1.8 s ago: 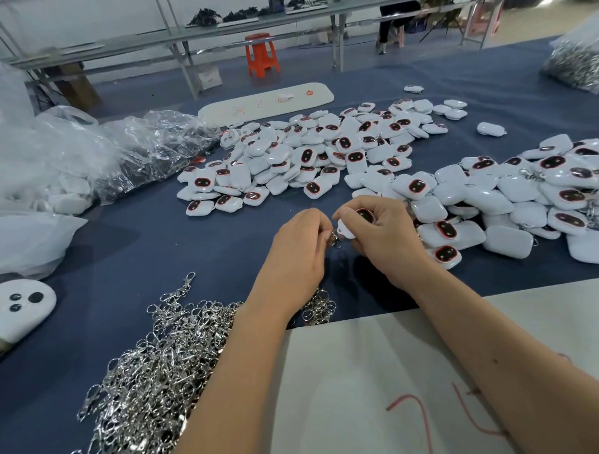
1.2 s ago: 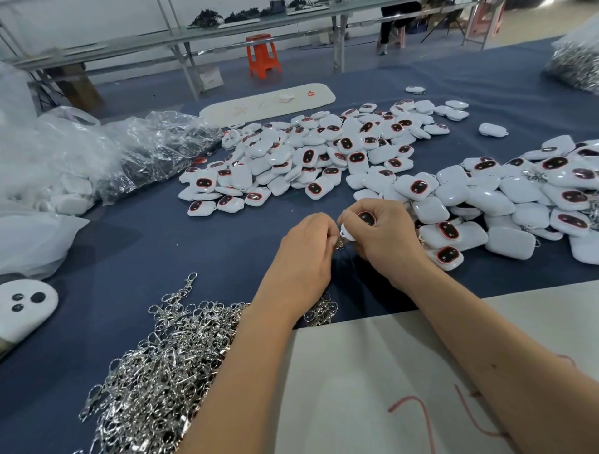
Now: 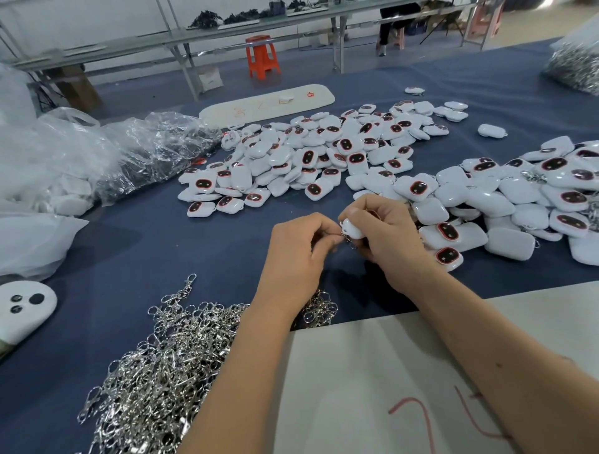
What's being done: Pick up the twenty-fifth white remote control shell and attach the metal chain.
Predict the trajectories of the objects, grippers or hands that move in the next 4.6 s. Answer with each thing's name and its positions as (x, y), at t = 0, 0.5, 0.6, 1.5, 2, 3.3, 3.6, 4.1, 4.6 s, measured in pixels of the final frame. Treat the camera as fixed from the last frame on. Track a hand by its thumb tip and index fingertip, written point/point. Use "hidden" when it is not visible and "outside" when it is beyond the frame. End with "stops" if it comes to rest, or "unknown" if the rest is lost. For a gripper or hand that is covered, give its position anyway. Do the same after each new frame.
white remote control shell: (356, 227) (352, 233) (351, 232) (340, 241) (354, 226) (347, 212) (339, 213) (332, 215) (341, 214)
metal chain with clasp: (343, 240) (336, 249) (335, 250) (330, 264) (341, 239) (326, 221) (317, 229) (309, 227) (323, 233)
left hand: (334, 237)/(341, 238) (331, 253)/(332, 255) (329, 256)/(332, 258) (321, 259)/(327, 270) (339, 247)/(339, 239) (322, 223)/(324, 224) (315, 222)/(316, 218) (306, 221)/(307, 217) (318, 235)/(322, 232)
right hand: (348, 215)/(343, 224) (340, 211)/(340, 229) (336, 215)/(336, 232) (322, 226)/(329, 241) (348, 197)/(343, 220) (338, 217)/(340, 203) (333, 207)/(338, 208) (325, 228)/(326, 203) (328, 214)/(334, 215)

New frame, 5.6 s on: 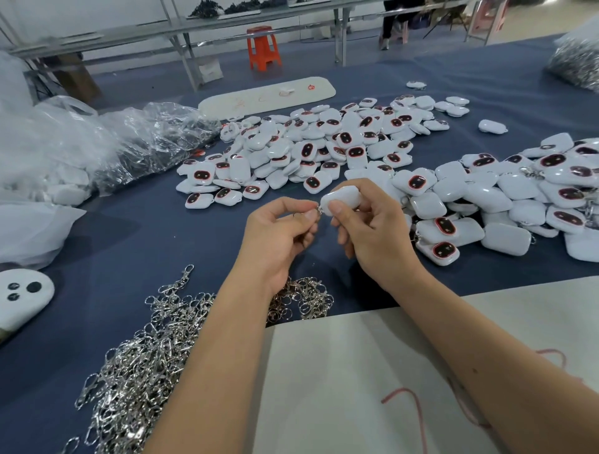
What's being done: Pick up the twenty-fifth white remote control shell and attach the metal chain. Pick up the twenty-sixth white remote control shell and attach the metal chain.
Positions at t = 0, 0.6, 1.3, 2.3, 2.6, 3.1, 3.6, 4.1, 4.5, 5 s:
white remote control shell: (340, 199) (329, 208) (333, 202) (353, 216) hidden hidden hidden hidden hidden hidden
metal chain with clasp: (317, 213) (306, 206) (299, 209) hidden hidden hidden hidden hidden hidden hidden
white remote control shell: (317, 183) (317, 183) (317, 183) (317, 183) (307, 173) (300, 218) (336, 230) (351, 221) stops
metal chain with clasp: hidden hidden hidden (278, 273) (278, 273) (285, 273) (311, 237) (316, 227) (311, 232) (317, 239)
left hand: (315, 219)/(317, 211) (310, 212)/(313, 206) (308, 217)/(302, 212) (279, 211)/(277, 205) (273, 232)/(277, 229) (280, 280)/(282, 270) (314, 242)/(303, 234) (306, 233)/(295, 224) (310, 224)/(296, 218) (317, 223)/(302, 219)
right hand: (333, 201)/(332, 198) (324, 216)/(326, 206) (328, 209)/(324, 193) (369, 191)/(376, 172) (319, 198)/(302, 177) (297, 223)/(300, 206) (318, 229)/(310, 231) (331, 216)/(324, 217) (317, 226)/(314, 227) (318, 223)/(319, 228)

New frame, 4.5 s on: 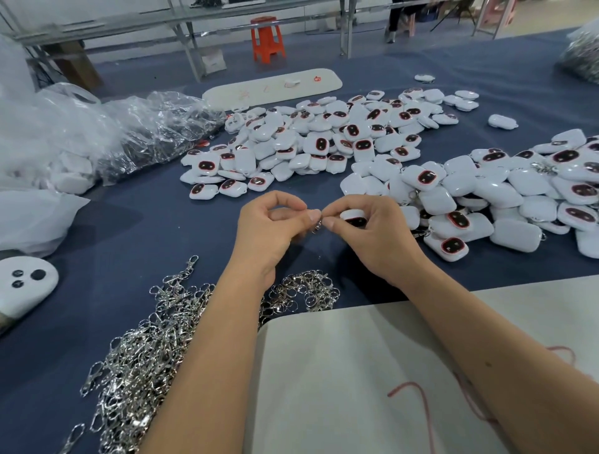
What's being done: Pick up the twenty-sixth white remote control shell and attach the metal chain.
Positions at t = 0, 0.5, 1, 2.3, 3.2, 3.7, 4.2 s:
white remote control shell: (354, 219) (357, 217) (361, 212) (357, 215) (361, 210) (363, 198) (364, 206)
metal chain with clasp: (317, 225) (323, 231) (328, 225) (326, 223) (331, 218) (339, 235) (342, 229)
left hand: (317, 217)/(303, 210) (324, 216)/(309, 212) (319, 218)/(324, 214) (317, 211)/(325, 216) (318, 207)/(323, 215) (329, 225)/(332, 231) (336, 227)/(338, 231)
right hand: (324, 218)/(321, 220) (325, 216)/(326, 221) (333, 209)/(329, 214) (334, 214)/(332, 217) (332, 208)/(331, 211) (352, 188)/(351, 182) (354, 197)/(356, 204)

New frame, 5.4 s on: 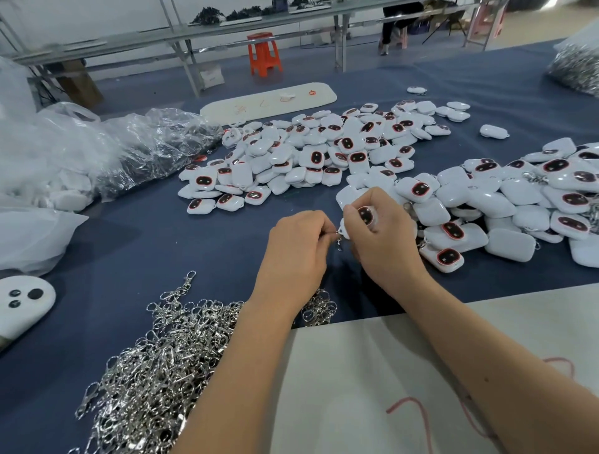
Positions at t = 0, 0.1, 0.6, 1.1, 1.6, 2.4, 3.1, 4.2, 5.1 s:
white remote control shell: (358, 220) (356, 222) (351, 212) (346, 211) (343, 207) (347, 213) (343, 208) (345, 213) hidden
metal chain with clasp: (339, 242) (337, 241) (337, 229) (323, 220) (323, 219) (327, 228) (318, 210) (319, 222) hidden
left hand: (330, 231)/(333, 236) (324, 234)/(331, 238) (335, 223)/(336, 214) (313, 223)/(323, 224) (321, 219)/(323, 210) (314, 224)/(325, 226) (313, 215)/(312, 208) (311, 222)/(320, 225) (287, 237)/(295, 237)
right hand: (348, 206)/(354, 219) (349, 208)/(357, 218) (355, 189)/(353, 209) (335, 205)/(334, 209) (336, 207)/(332, 197) (334, 208)/(334, 209) (338, 207)/(332, 198) (335, 208)/(331, 204) (299, 209)/(275, 172)

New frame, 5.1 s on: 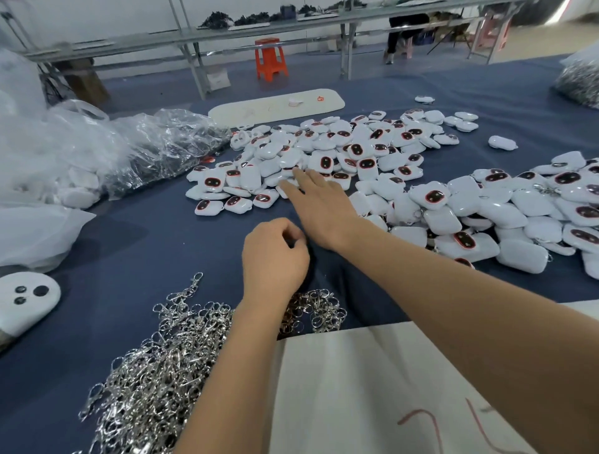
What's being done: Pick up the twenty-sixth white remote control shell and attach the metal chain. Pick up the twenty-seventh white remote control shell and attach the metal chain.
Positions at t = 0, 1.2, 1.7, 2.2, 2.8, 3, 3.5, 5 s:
white remote control shell: hidden (341, 198) (363, 229) (361, 239) (364, 240) (366, 238) (370, 234) (363, 239)
metal chain with clasp: hidden (332, 286) (317, 248) (315, 226) (331, 238) (332, 236) (333, 240) (333, 247)
left hand: (296, 241)/(305, 241) (338, 296)/(329, 279) (318, 252)/(311, 250) (316, 225)/(310, 224) (327, 240)/(331, 242) (326, 239)/(330, 240) (331, 235)/(333, 237) (325, 245)/(327, 247)
right hand: (307, 213)/(285, 176) (345, 198)/(342, 203) (340, 214)/(351, 233) (329, 229)/(325, 237) (341, 237)/(331, 231) (338, 233)/(334, 232) (337, 233)/(334, 235) (336, 238)/(331, 240)

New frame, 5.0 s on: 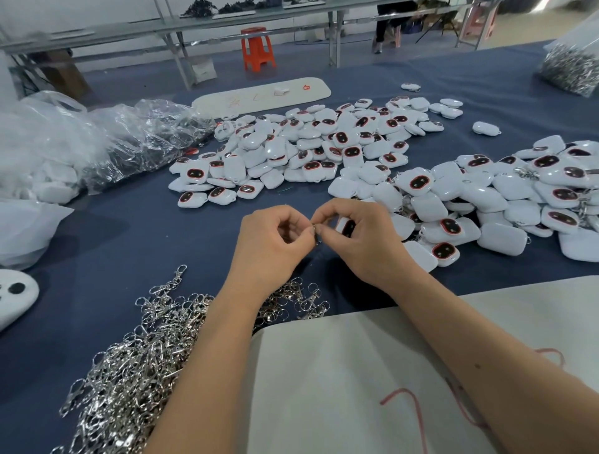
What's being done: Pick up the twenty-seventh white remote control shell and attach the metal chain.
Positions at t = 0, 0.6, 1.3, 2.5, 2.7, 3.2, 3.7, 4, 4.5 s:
white remote control shell: (346, 227) (347, 227) (354, 222) (351, 211) (344, 205) stops
left hand: (309, 233)/(311, 235) (310, 230)/(315, 233) (310, 223)/(318, 224) (306, 228)/(314, 231) (313, 233)/(320, 236) (314, 235)/(320, 238) (313, 236)/(320, 238) (313, 236)/(320, 239) (316, 223)/(320, 225)
right hand: (319, 226)/(315, 228) (322, 227)/(320, 228) (324, 220)/(320, 222) (348, 193)/(340, 197) (339, 206)/(334, 191) (327, 209)/(342, 204) (333, 211)/(340, 204) (333, 212)/(341, 206) (335, 207)/(348, 200)

